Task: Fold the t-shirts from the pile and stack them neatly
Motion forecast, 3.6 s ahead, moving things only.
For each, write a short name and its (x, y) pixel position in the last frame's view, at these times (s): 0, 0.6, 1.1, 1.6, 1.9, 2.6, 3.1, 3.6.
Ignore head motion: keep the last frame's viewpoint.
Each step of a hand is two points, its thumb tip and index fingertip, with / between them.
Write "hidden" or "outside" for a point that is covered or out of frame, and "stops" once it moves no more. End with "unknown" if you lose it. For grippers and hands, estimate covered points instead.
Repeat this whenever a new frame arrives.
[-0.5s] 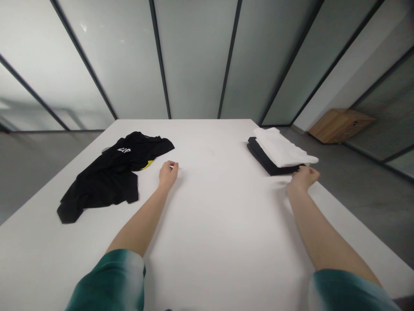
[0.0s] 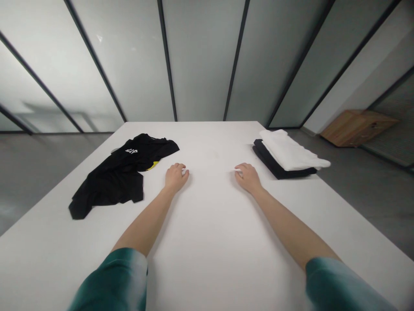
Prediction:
left hand: (186, 171)/(186, 170) (189, 172)/(187, 166) (196, 179)/(188, 168) unknown
right hand: (236, 174)/(233, 171) (233, 175)/(234, 166) (227, 179)/(232, 169) unknown

